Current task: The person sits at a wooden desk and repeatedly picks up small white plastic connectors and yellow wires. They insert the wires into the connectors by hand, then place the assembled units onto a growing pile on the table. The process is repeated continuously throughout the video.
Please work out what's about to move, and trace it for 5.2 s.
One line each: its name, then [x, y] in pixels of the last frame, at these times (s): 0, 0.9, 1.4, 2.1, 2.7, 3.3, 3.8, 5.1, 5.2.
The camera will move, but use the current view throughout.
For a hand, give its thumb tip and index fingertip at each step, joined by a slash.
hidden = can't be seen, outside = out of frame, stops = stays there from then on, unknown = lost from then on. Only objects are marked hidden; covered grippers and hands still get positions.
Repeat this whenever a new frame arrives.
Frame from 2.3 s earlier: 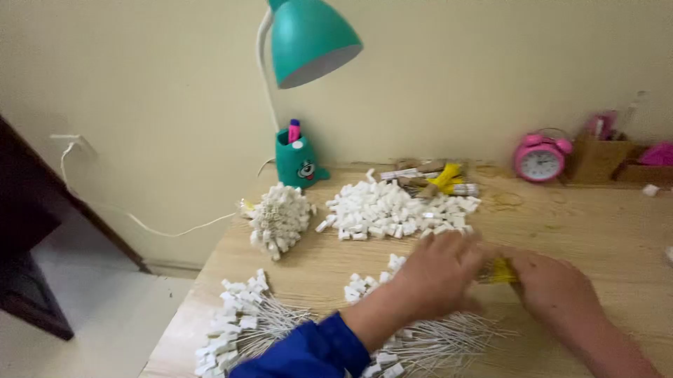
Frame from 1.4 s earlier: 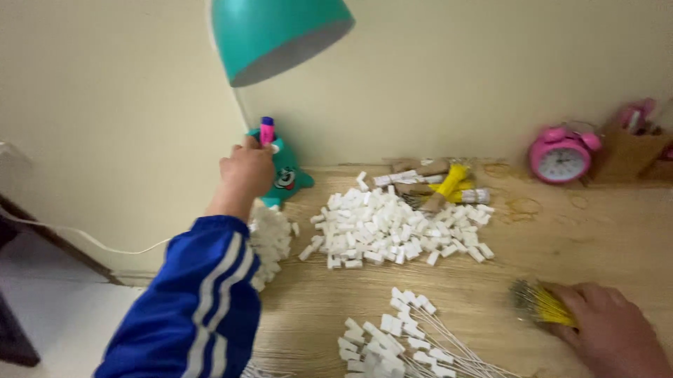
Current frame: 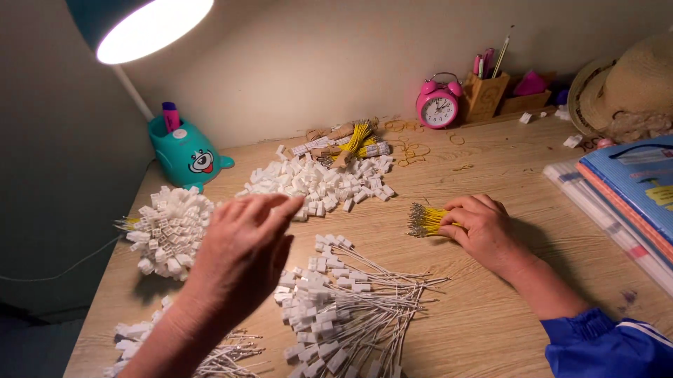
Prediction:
large bundle of yellow wires: [433, 220] [443, 226] [448, 224] [462, 231] stops
small bunch of yellow wires: hidden hidden hidden [459, 198] [501, 186] [466, 199] [459, 221] [483, 204] [465, 209]
left hand: [288, 241]/[301, 200] [423, 236]/[421, 206] [445, 248]/[414, 206] [432, 246]/[424, 245] [475, 267]/[463, 254] [455, 255]/[448, 257] [457, 231]/[452, 229] [443, 213]/[440, 203] [434, 217]/[433, 211]
right hand: [441, 227]/[446, 224] [445, 222]/[446, 218] [451, 213]/[447, 209] [464, 201]/[459, 198] [502, 190]/[495, 187] [470, 200]/[462, 194] [464, 233]/[451, 228] [466, 211]/[463, 212] [447, 217]/[444, 215]

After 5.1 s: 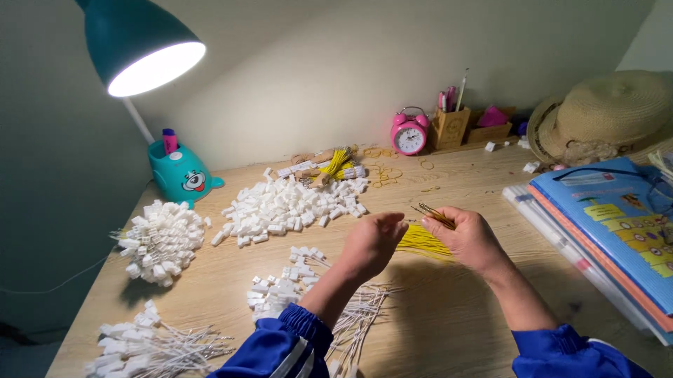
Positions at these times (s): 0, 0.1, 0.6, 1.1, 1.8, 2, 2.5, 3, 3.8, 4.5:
small bunch of yellow wires: [440, 217] [422, 221] [362, 237] [337, 236] [349, 237] [352, 243] [352, 239] [338, 240] stops
white connector with white wire: hidden hidden hidden hidden hidden hidden [308, 273] [315, 256] [312, 253] [312, 251]
left hand: [406, 225]/[405, 216] [396, 227]/[396, 222] [336, 247]/[339, 246] [313, 245]/[316, 244] [317, 267]/[314, 268] [312, 276]/[315, 275] [311, 272]/[313, 268] [313, 254]/[315, 246] [309, 253]/[311, 244] [305, 252]/[312, 242]
right hand: [425, 223]/[422, 224] [406, 227]/[404, 226] [344, 245]/[344, 245] [324, 245]/[324, 244] [344, 249]/[344, 253] [350, 252]/[353, 261] [347, 249]/[349, 251] [332, 247]/[326, 247] stops

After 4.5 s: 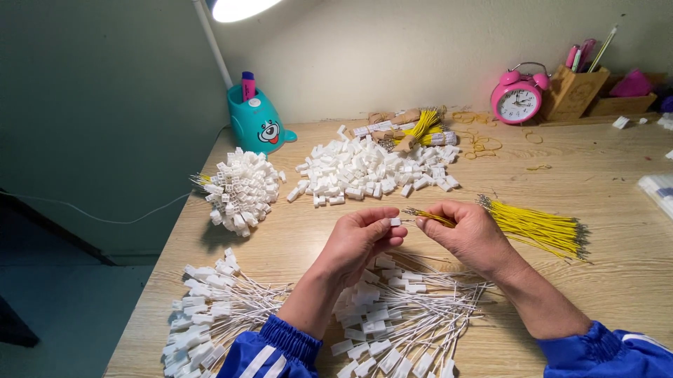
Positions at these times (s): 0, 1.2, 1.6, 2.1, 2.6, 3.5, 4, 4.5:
right hand: [421, 224]/[418, 219] [422, 229]/[418, 222] [422, 229]/[418, 223] [423, 233]/[415, 227] stops

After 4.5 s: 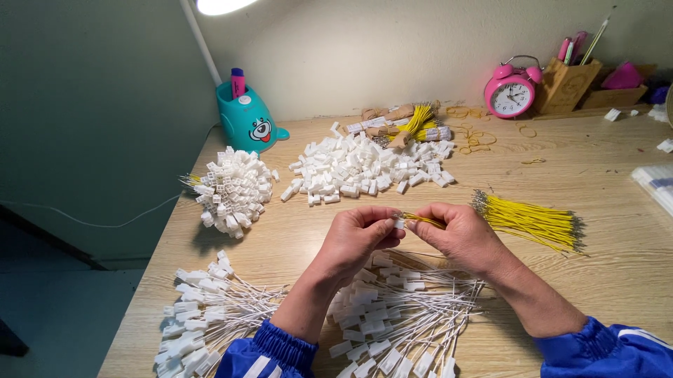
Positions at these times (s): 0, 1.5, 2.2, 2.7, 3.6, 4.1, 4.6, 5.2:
small bunch of yellow wires: [425, 219] [420, 223] [421, 220] [422, 219] [415, 216] [413, 215] [406, 226] [424, 205]
white connector with white wire: [400, 224] [399, 227] [400, 225] [399, 223] [383, 218] [379, 226] [379, 226] hidden
white connector with white wire: hidden hidden hidden hidden hidden [380, 242] [380, 244] [386, 229]
left hand: [396, 221]/[400, 213] [396, 225]/[400, 217] [397, 221]/[401, 215] [396, 221]/[401, 214] [379, 219]/[387, 207] [374, 235]/[370, 222] [377, 246]/[381, 239] [384, 230]/[391, 221]
right hand: [415, 229]/[408, 224] [411, 226]/[406, 225] [411, 226]/[409, 227] [412, 226]/[409, 227] [413, 217]/[408, 213] [411, 216]/[406, 211] [404, 228]/[395, 228] [408, 206]/[406, 209]

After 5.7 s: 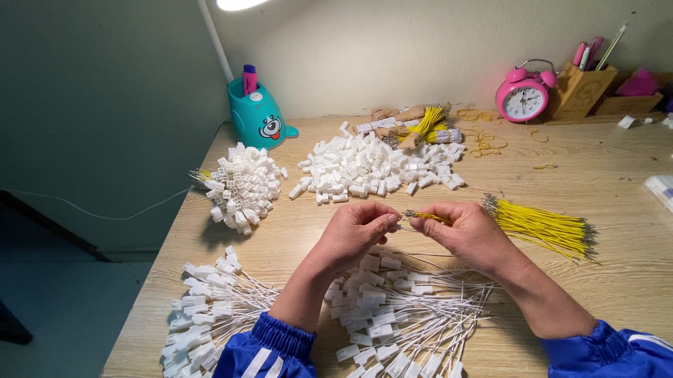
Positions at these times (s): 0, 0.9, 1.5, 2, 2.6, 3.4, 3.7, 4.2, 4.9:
left hand: [399, 218]/[399, 215] [384, 204]/[389, 212] [391, 215]/[393, 210] [390, 220]/[394, 206] [390, 220]/[392, 204] [394, 221]/[393, 204] [396, 222]/[395, 204] stops
right hand: [418, 225]/[412, 223] [425, 217]/[420, 213] [429, 216]/[424, 213] [432, 228]/[426, 224] [429, 226]/[423, 222] [425, 231]/[419, 225] [425, 232]/[417, 226] [421, 234]/[415, 228] [420, 228]/[413, 226]

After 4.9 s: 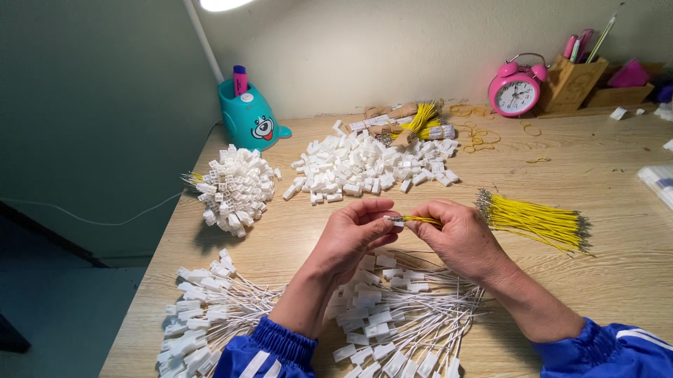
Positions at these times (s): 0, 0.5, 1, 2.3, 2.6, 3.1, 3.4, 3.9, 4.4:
small bunch of yellow wires: [420, 219] [410, 217] [422, 201] [422, 208] [425, 207] [424, 210] stops
white connector with white wire: [397, 223] [387, 224] [384, 226] hidden hidden hidden hidden hidden hidden
white connector with white wire: hidden hidden [366, 241] [390, 222] [389, 222] [390, 220] stops
left hand: [395, 222]/[392, 203] [364, 220]/[367, 205] [361, 240]/[368, 235] [395, 213]/[393, 213] [388, 216]/[392, 209] stops
right hand: [416, 226]/[408, 223] [406, 219]/[404, 217] [418, 204]/[412, 199] [402, 218]/[400, 211] [419, 214]/[414, 213] [418, 219]/[415, 219] [416, 222]/[413, 220] stops

